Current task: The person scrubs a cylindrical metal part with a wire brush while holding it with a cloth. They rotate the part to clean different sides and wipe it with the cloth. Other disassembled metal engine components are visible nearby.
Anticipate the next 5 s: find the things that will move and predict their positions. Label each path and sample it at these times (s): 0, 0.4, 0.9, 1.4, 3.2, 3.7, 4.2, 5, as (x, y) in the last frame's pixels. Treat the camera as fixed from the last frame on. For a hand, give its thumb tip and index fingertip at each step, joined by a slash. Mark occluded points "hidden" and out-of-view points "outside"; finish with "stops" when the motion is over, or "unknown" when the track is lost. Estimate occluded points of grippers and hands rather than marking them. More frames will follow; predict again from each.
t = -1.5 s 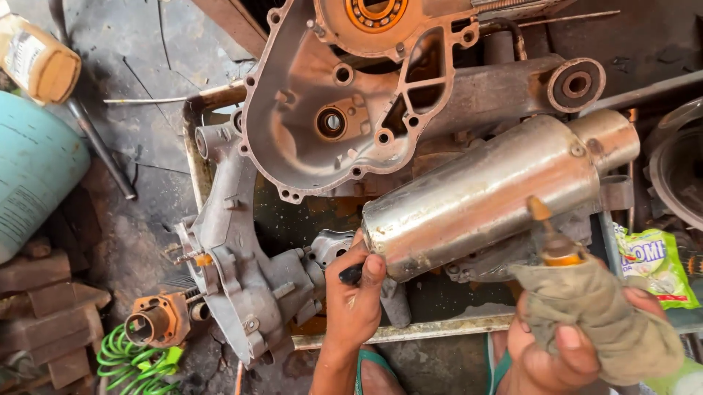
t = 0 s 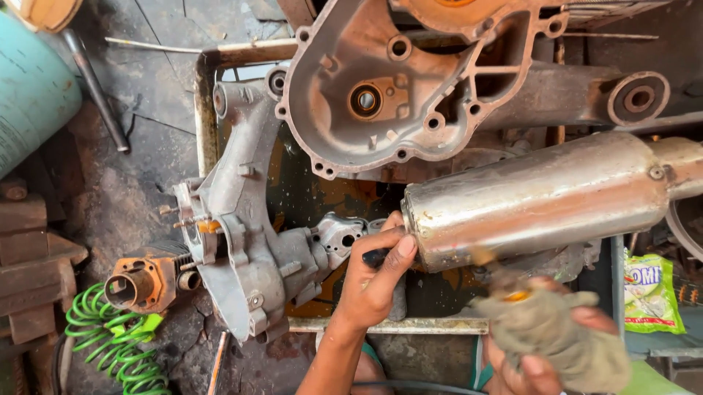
shiny cylindrical metal muffler: (551, 202) (555, 204) (555, 204) (552, 200) (506, 203) (539, 203) (537, 202) (516, 206)
cloth-wrapped rotary wire brush tool: (549, 335) (547, 331) (551, 330) (531, 329) (535, 329) (598, 325) (613, 326) (663, 324)
small black-handled brush: (377, 258) (378, 258) (379, 256) (379, 257) (369, 267) (387, 270) (389, 270) (386, 264)
left hand: (412, 241)/(433, 256) (413, 243)/(433, 255) (414, 243)/(417, 268) (416, 241)/(418, 270) (392, 252)/(409, 252) (416, 258)/(422, 244) (421, 257)/(429, 253) (426, 260)/(423, 234)
right hand: (533, 352)/(570, 330) (542, 354)/(578, 308) (563, 339)/(578, 303) (513, 352)/(560, 306) (537, 348)/(578, 306) (596, 335)/(608, 303) (564, 331)/(618, 340) (654, 350)/outside

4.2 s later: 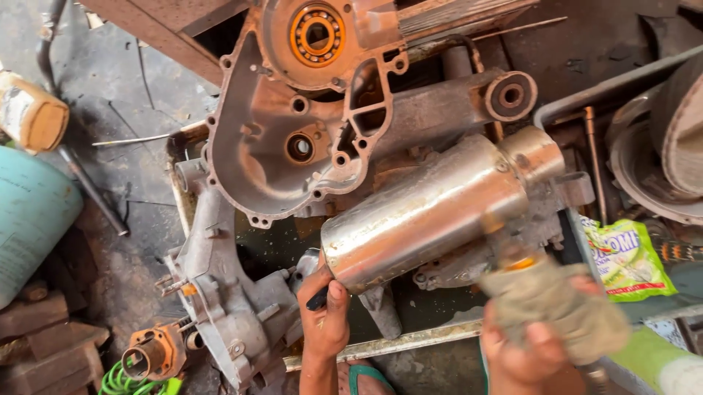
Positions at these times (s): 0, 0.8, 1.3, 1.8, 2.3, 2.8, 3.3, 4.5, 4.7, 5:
shiny cylindrical metal muffler: (437, 208) (424, 215) (426, 213) (427, 213) (423, 215) (422, 213) (415, 215) stops
cloth-wrapped rotary wire brush tool: (549, 305) (588, 294) (562, 293) (574, 293) (552, 308) (570, 305) (571, 298) (557, 304) stops
small black-handled brush: (319, 300) (314, 294) (313, 290) (315, 291) (314, 291) (314, 288) (307, 288) stops
left hand: (337, 282)/(361, 274) (344, 284)/(352, 258) (343, 280)/(350, 250) (346, 282)/(349, 252) (346, 283)/(348, 252) (341, 281)/(346, 259) (332, 275)/(335, 241) stops
right hand: (513, 319)/(551, 319) (584, 321)/(651, 295) (537, 314)/(593, 284) (545, 309)/(611, 285) (526, 321)/(588, 293) (537, 319)/(597, 294) (551, 317)/(608, 293) (532, 321)/(592, 296) stops

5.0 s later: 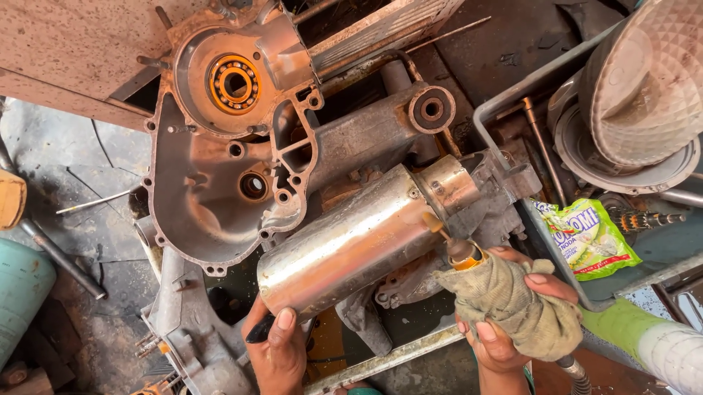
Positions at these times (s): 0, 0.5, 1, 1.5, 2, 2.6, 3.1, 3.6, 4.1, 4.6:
cloth-wrapped rotary wire brush tool: (510, 301) (504, 296) (502, 296) (495, 293) (494, 291) (504, 288) (509, 285) (510, 283) (513, 296) (566, 323)
small black-handled brush: (260, 329) (261, 329) (262, 329) (261, 329) (263, 330) (264, 330) (269, 331) (271, 330) (272, 332) (279, 331)
left hand: (287, 310)/(292, 273) (287, 309)/(291, 272) (288, 308)/(291, 271) (288, 309)/(292, 270) (290, 311)/(296, 272) (290, 312)/(295, 270) (295, 312)/(298, 273) (297, 312)/(298, 274) (297, 315)/(299, 276) (303, 314)/(301, 280)
right hand: (486, 322)/(537, 284) (477, 319)/(530, 280) (480, 317)/(530, 278) (475, 311)/(524, 274) (471, 310)/(518, 273) (478, 311)/(531, 270) (481, 310)/(534, 264) (484, 308)/(535, 261) (490, 319)/(544, 274) (529, 326)/(583, 279)

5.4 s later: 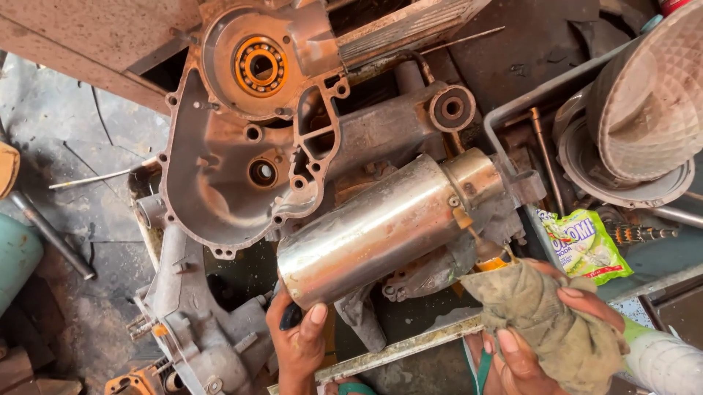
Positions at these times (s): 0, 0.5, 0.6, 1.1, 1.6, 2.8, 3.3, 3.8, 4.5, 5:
shiny cylindrical metal muffler: (387, 227) (385, 228) (383, 228) (380, 226) (369, 225) (368, 224) (372, 222) (370, 228) (376, 224) (382, 227)
cloth-wrapped rotary wire brush tool: (540, 320) (534, 323) (535, 322) (534, 323) (533, 323) (528, 316) (531, 300) (588, 337) (512, 289) (510, 301)
small black-handled brush: (290, 317) (289, 318) (287, 319) (284, 316) (275, 315) (272, 314) (275, 313) (274, 319) stops
left hand: (319, 303)/(315, 274) (318, 305)/(314, 273) (316, 305)/(314, 274) (311, 304)/(308, 268) (303, 299)/(300, 259) (300, 298)/(299, 262) (303, 298)/(303, 259) (303, 300)/(303, 265) (300, 296)/(304, 263) (299, 294)/(309, 272)
right hand: (508, 333)/(575, 308) (500, 335)/(567, 309) (498, 336)/(563, 308) (497, 339)/(558, 304) (494, 337)/(547, 300) (494, 330)/(553, 295) (505, 324)/(558, 285) (574, 374)/(631, 328) (514, 308)/(533, 268) (510, 327)/(542, 285)

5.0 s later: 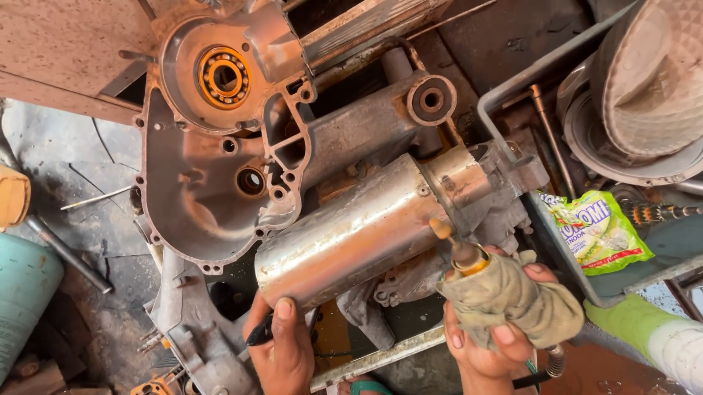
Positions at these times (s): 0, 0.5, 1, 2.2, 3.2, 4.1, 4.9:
cloth-wrapped rotary wire brush tool: (505, 296) (505, 290) (506, 288) (511, 289) (503, 285) (509, 290) (519, 300)
right hand: (505, 325)/(540, 277) (499, 314)/(531, 269) (498, 315)/(528, 269) (505, 318)/(537, 270) (496, 314)/(527, 267) (493, 322)/(531, 274) (499, 329)/(544, 276)

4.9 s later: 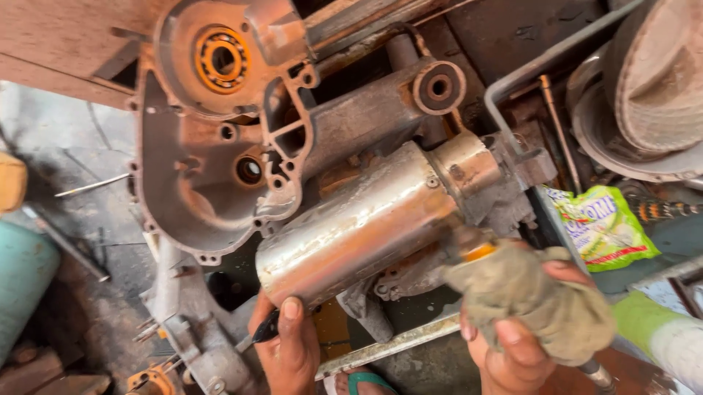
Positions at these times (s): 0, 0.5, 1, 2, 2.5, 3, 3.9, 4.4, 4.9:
shiny cylindrical metal muffler: (372, 218) (384, 212) (388, 213) (385, 217) (370, 211) (391, 202) (395, 203) (378, 212) (394, 208)
cloth-wrapped rotary wire brush tool: (525, 296) (551, 294) (508, 310) (542, 306) (482, 308) (472, 320) (519, 306) (497, 295) (537, 296)
small black-handled brush: (267, 327) (277, 323) (281, 323) (284, 327) (281, 331) (294, 331) (300, 324) (293, 325) (304, 323)
left hand: (289, 301)/(299, 266) (301, 302)/(307, 271) (307, 301)/(307, 263) (309, 308)/(311, 278) (309, 305)/(302, 270) (322, 307)/(327, 289) (340, 309)/(317, 267) (329, 311)/(325, 274) (342, 306)/(333, 282)
right hand: (503, 325)/(552, 272) (538, 313)/(556, 271) (496, 343)/(540, 279) (519, 337)/(575, 281) (462, 331)/(504, 283) (449, 356)/(493, 295) (493, 330)/(510, 275) (471, 324)/(506, 261) (511, 323)/(577, 270)

